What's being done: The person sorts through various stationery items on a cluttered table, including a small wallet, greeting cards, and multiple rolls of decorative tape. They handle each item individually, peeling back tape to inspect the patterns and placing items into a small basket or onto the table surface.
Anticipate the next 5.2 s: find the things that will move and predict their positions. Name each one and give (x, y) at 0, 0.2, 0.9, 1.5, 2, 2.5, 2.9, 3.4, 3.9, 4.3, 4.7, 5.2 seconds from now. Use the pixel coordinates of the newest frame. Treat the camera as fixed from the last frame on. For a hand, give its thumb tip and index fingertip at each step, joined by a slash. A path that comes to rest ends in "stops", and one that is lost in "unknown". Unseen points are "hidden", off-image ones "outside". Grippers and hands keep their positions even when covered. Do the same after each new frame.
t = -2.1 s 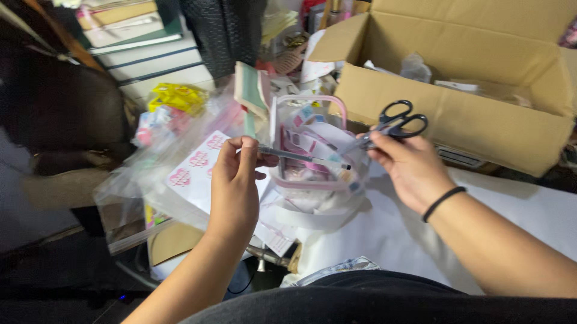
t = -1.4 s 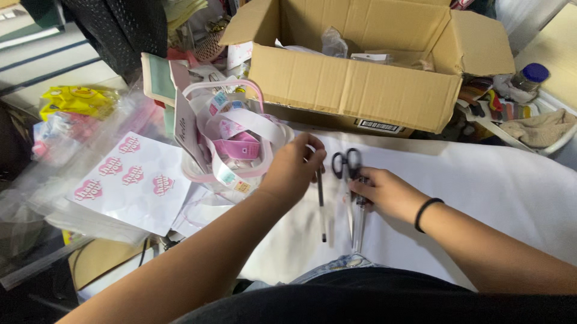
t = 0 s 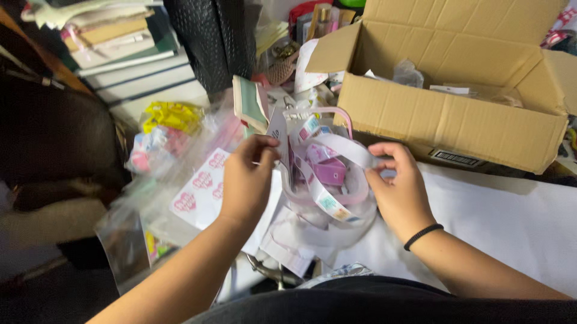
pen with striped grip: hidden hidden hidden hidden (316, 146) (432, 176) (414, 197) hidden hidden hidden (443, 220) (443, 220)
pink and mint wallet: (251, 103) (251, 103) (247, 114) (239, 156) (267, 193) (287, 205) (315, 212) (405, 234) (562, 224) outside outside outside
left hand: (272, 150)/(276, 145) (246, 123)/(248, 124) (236, 114)/(234, 121) (202, 169)/(222, 174) (247, 170)/(272, 179) (282, 187)/(286, 193) (306, 197)/(308, 196) (404, 220)/(380, 207) (547, 221)/(526, 204) outside/(571, 217) outside outside
right hand: (366, 174)/(372, 153) (343, 158)/(347, 135) (332, 160)/(335, 139) (296, 136)/(294, 126) (315, 149)/(308, 150) (440, 167)/(434, 167) (411, 215)/(414, 185) (440, 247)/(419, 212) outside/(546, 226) outside outside outside

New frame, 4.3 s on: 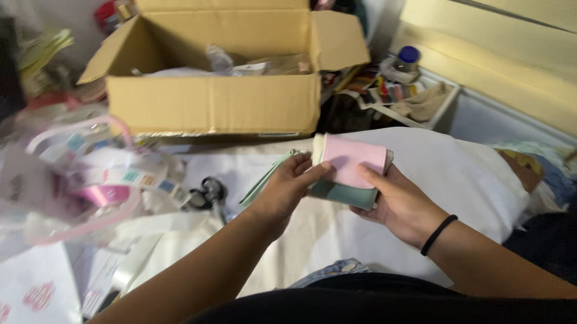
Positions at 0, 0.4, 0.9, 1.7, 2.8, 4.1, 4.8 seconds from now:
pink and mint wallet: (350, 169) (379, 168) (402, 163) (389, 165) hidden hidden hidden
large hello notepad: (29, 187) (29, 187) (29, 187) (29, 187) (21, 165) outside outside
left hand: (324, 166)/(310, 157) (352, 171)/(341, 156) (383, 182)/(385, 166) (249, 202)/(254, 188) (9, 186)/outside outside outside
right hand: (364, 166)/(357, 162) (386, 167)/(408, 156) (401, 182)/(434, 168) (291, 205)/(292, 159) (58, 225)/(37, 212) outside (45, 268)/(46, 259)

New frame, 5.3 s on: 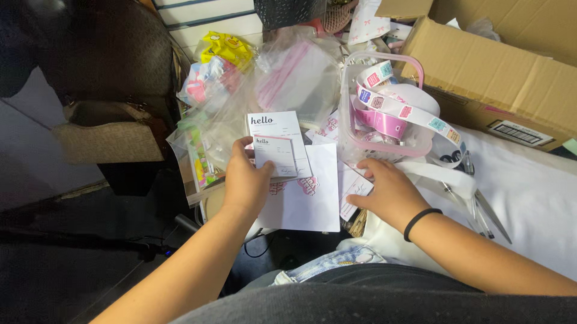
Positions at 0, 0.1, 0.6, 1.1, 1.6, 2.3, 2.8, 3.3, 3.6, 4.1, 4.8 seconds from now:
small hello notepad: (275, 157) (275, 156) (273, 156) (273, 156) (273, 156) (273, 156) (282, 148) (277, 164) (278, 158) (249, 143) (280, 160)
medium hello notepad: (354, 191) (354, 191) (354, 191) (354, 191) (365, 188) (380, 184) (347, 184) (319, 164) (320, 165) (314, 158) (283, 150)
left hand: (270, 164)/(252, 139) (270, 166)/(254, 138) (331, 197)/(337, 184) (334, 236)/(343, 196) (335, 205)/(341, 191) (349, 184)/(347, 172) (277, 169)/(264, 139) (268, 172)/(266, 152) (284, 185)/(288, 129) (236, 142)/(230, 118) (280, 160)/(251, 137)
right hand: (351, 200)/(360, 167) (358, 195)/(361, 175) (389, 189)/(388, 188) (367, 209)/(355, 209) (369, 205)/(360, 215) (413, 190)/(399, 190) (386, 192)/(365, 193) (341, 177)/(327, 176) (338, 180)/(326, 177) (331, 173)/(321, 174) (307, 165)/(310, 142)

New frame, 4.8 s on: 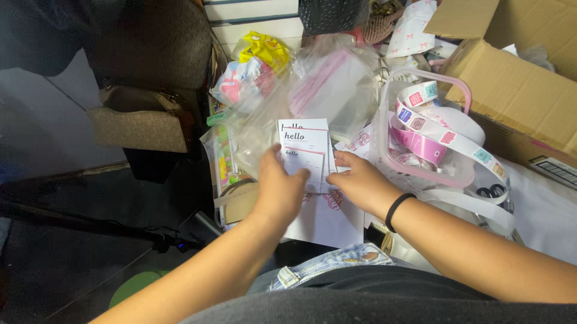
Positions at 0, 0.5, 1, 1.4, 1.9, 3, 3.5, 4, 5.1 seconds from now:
large hello notepad: (305, 151) (316, 154) (347, 143) (441, 181) outside outside stops
small hello notepad: (304, 170) (318, 178) (346, 172) (433, 209) outside outside stops
medium hello notepad: (306, 159) (317, 164) (343, 153) (432, 189) outside outside stops
roll of colorful stickers: (418, 95) (418, 95) (418, 95) (418, 95) (418, 95) (418, 95) (418, 95) (418, 95) (453, 115)
left hand: (304, 171)/(277, 143) (313, 173)/(290, 157) (343, 162)/(331, 150) (442, 195)/(430, 180) outside outside (476, 178)/(482, 168) (394, 135)/(401, 113) (399, 120)/(413, 87)
right hand: (330, 179)/(335, 155) (330, 166)/(319, 166) (373, 161)/(357, 155) (478, 205)/(451, 198) outside outside (547, 226)/(525, 222) (465, 124)/(465, 114) (456, 137)/(465, 126)

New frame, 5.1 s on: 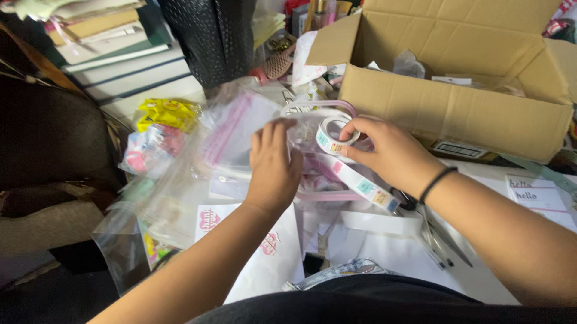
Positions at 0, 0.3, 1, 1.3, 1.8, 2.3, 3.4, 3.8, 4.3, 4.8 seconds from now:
roll of colorful stickers: (337, 135) (362, 180) (525, 242) outside outside outside outside outside outside outside
left hand: (294, 152)/(295, 123) (337, 137)/(338, 123) outside outside outside outside outside (576, 274)/(558, 258) (556, 271)/(555, 233) outside
right hand: (343, 154)/(349, 142) (372, 205)/(371, 189) (556, 223)/(522, 219) outside/(570, 241) outside outside outside outside outside outside

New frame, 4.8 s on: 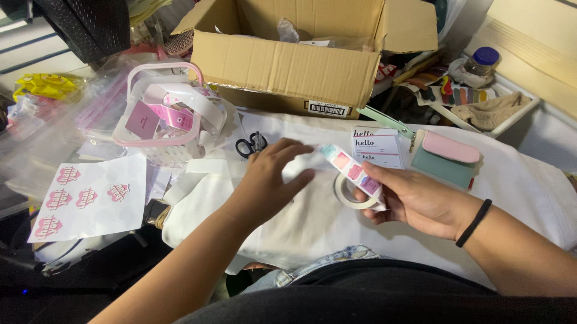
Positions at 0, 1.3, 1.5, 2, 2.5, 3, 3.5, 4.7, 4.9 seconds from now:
roll of colorful stickers: (357, 187) (369, 167) (367, 158) (361, 192) (365, 184) (348, 177) (358, 181) (355, 142) (367, 146)
left hand: (312, 176)/(312, 151) (336, 164)/(347, 161) (336, 155)/(351, 166) (347, 190)/(347, 194) (341, 180)/(349, 175) (333, 173)/(338, 180) (342, 172)/(347, 168) (322, 153)/(339, 156) (304, 145)/(323, 145)
right hand: (367, 164)/(358, 193) (390, 141)/(368, 155) (389, 141)/(363, 151) (370, 175)/(359, 171) (373, 170)/(361, 180) (377, 160)/(351, 170) (364, 179)/(353, 189) (382, 143)/(370, 148) (395, 145)/(376, 147)

